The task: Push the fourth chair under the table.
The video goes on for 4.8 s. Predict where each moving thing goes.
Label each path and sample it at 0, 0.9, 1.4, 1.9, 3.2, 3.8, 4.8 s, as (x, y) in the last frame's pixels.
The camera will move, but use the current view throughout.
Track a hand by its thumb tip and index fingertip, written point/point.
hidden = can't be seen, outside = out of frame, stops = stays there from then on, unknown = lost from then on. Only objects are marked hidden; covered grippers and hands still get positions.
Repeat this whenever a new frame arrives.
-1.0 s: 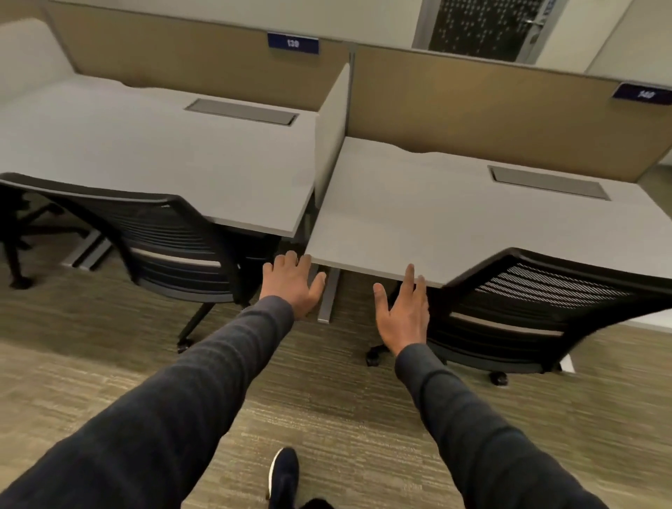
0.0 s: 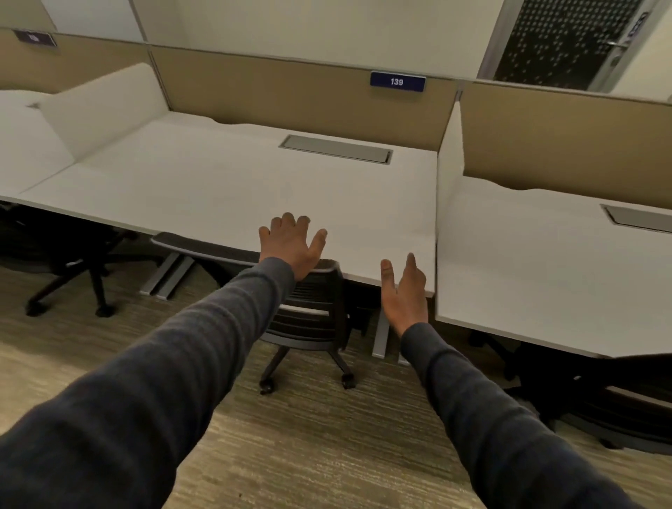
black mesh-back office chair: (294, 304) (254, 290) (238, 295) (196, 288) (181, 267) (169, 263) (316, 323)
left hand: (320, 230)/(304, 221) (185, 228)/(177, 234) (171, 228)/(170, 233) (126, 227)/(122, 236) (112, 206)/(111, 215) (103, 189)/(107, 195) (7, 184)/(17, 184)
right hand: (381, 263)/(410, 254) (312, 235)/(334, 259) (291, 254)/(298, 275) (239, 247)/(246, 266) (227, 223)/(235, 242) (198, 205)/(233, 217) (25, 183)/(67, 185)

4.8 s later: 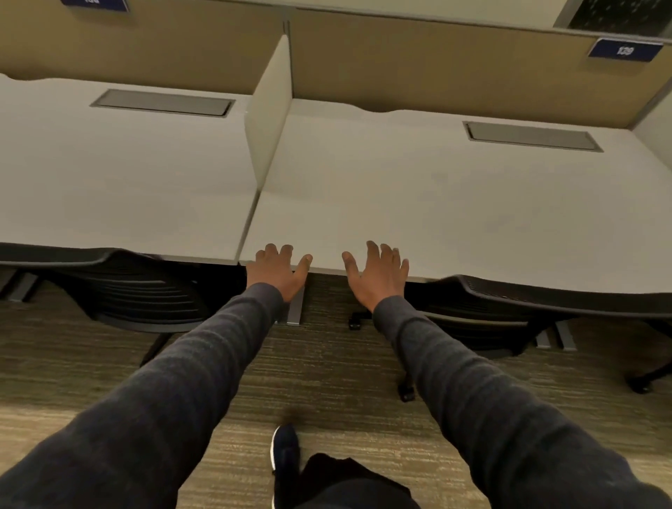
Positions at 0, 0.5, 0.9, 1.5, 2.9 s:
black mesh-back office chair: (131, 292) (131, 292) (131, 292) (160, 297) (90, 297)
left hand: (307, 258)/(288, 249) (202, 225)/(194, 219) (93, 211)/(99, 211) outside outside
right hand: (347, 255)/(372, 243) (239, 234)/(273, 227) (140, 222)/(186, 227) (95, 240)/(94, 260) outside

